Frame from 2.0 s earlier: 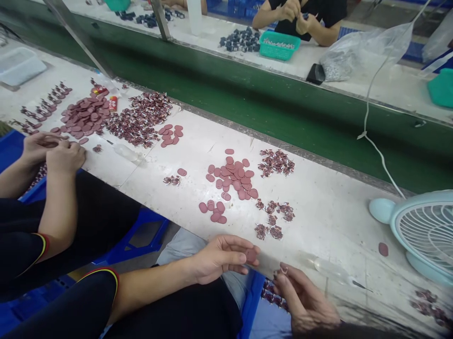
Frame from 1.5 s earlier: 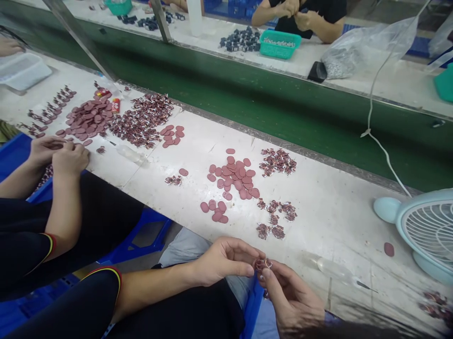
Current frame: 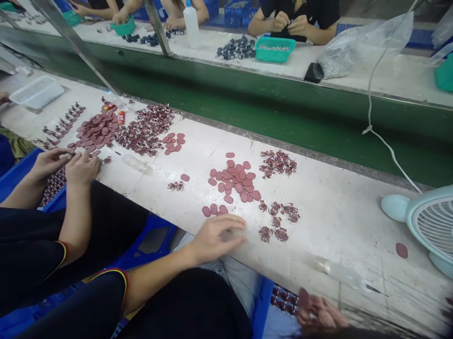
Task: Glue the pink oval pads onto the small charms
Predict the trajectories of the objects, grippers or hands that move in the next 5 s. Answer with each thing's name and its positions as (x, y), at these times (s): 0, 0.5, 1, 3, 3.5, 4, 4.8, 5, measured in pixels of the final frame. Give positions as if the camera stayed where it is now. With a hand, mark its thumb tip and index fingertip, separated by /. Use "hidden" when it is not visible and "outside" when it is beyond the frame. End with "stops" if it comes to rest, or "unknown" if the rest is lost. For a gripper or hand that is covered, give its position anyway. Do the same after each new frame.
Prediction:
pink oval pad: hidden hidden (223, 212) (265, 270) (265, 271) (266, 266) (242, 239) (242, 238)
left hand: (248, 239)/(246, 233) (232, 204)/(229, 200) (241, 220)/(230, 217) (263, 272)/(272, 266) (262, 269)/(272, 264) (262, 266)/(271, 261) (241, 238)/(246, 236) (241, 237)/(246, 236)

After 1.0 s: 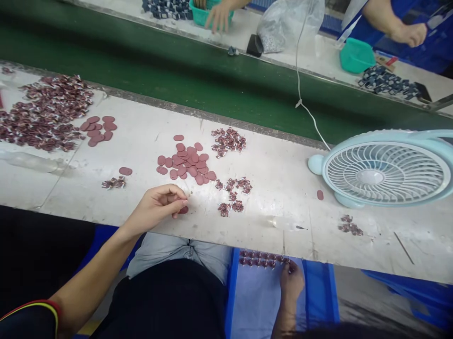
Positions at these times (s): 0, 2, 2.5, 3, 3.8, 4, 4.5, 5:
pink oval pad: (172, 199) (221, 241) (220, 241) (221, 237) (198, 220) (198, 219) (208, 231) (216, 238)
small dark red charm: hidden (219, 209) (219, 209) (219, 209) (219, 209) (218, 208) (224, 235) (209, 236)
left hand: (191, 202)/(184, 202) (216, 243)/(229, 235) (215, 241)/(229, 233) (216, 238)/(228, 231) (194, 219)/(204, 216) (193, 219)/(203, 216) (206, 235)/(212, 226) (215, 246)/(213, 241)

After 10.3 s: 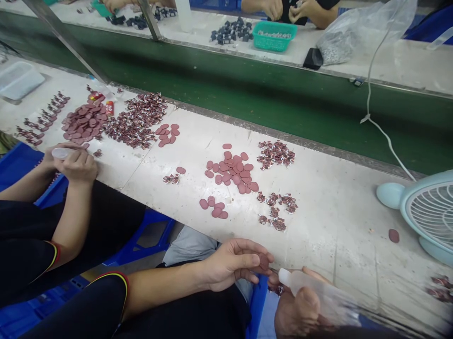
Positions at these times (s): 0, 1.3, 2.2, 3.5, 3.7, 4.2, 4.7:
clear glue bottle with needle tip: (315, 290) (340, 260) stops
pink oval pad: (261, 262) (249, 245) (255, 254) (340, 330) (326, 318) (327, 314) hidden
small dark red charm: (264, 220) (268, 261) (260, 252) (341, 333) (327, 321) (328, 316) hidden
pink oval pad: hidden hidden hidden (221, 209) (221, 210) (219, 226) (246, 248)
left hand: (261, 260)/(266, 255) (249, 253)/(249, 243) (255, 260)/(250, 260) (215, 214)/(220, 214) (214, 207)/(221, 208) (229, 229)/(220, 226) (245, 246)/(252, 243)
right hand: (292, 275)/(292, 263) (267, 261)/(267, 256) (255, 254)/(260, 252) (341, 324)/(337, 329) (326, 312)/(324, 320) (330, 312)/(333, 321) unknown

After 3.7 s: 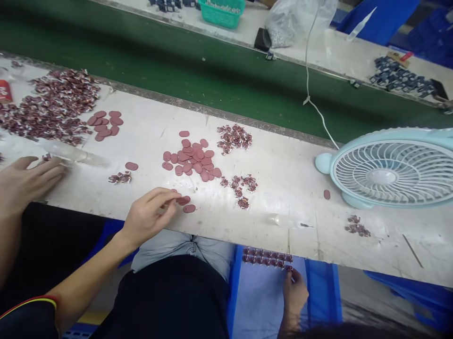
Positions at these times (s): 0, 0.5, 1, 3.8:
pink oval pad: (183, 201) (182, 217) (211, 232) (209, 224)
left hand: (175, 200)/(183, 199) (192, 218)/(184, 217) (207, 230)/(217, 226) (205, 223)/(215, 220)

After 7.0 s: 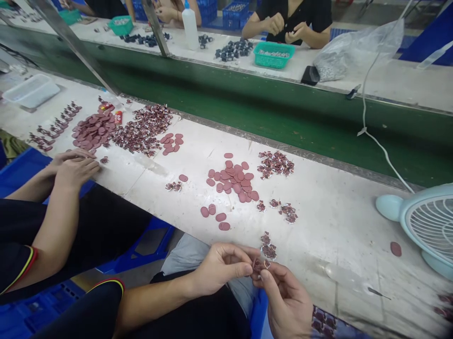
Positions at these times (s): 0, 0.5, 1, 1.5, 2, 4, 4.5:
pink oval pad: (257, 266) (312, 310) (347, 338) (346, 335) hidden hidden hidden
small dark red charm: (263, 264) (315, 311) outside (347, 338) hidden hidden hidden
pink oval pad: hidden hidden (220, 229) (222, 229) (225, 236) (260, 268) (256, 262)
left hand: (254, 272)/(251, 268) (222, 228)/(229, 231) (230, 234)/(231, 238) (220, 228)/(229, 224) (226, 235)/(231, 232) (257, 267)/(265, 261) (252, 259)/(261, 256)

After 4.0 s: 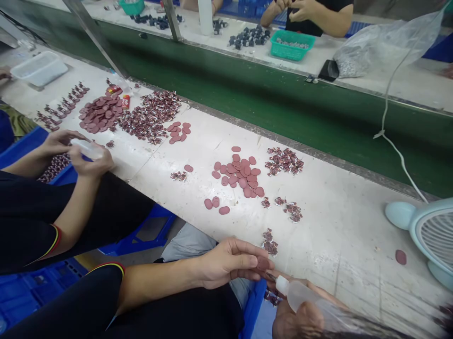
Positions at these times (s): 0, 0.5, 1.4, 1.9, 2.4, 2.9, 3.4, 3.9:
pink oval pad: (262, 264) (259, 257) (243, 240) (252, 253) (258, 263) (258, 258) (316, 317) outside
small dark red charm: hidden (271, 249) (278, 257) (277, 268) (264, 263) (265, 257) (323, 322) outside
left hand: (260, 262)/(267, 257) (256, 254)/(263, 252) (242, 236)/(247, 236) (251, 255)/(255, 248) (258, 268)/(250, 265) (259, 261)/(252, 265) (225, 213)/(226, 213) (228, 216)/(230, 207)

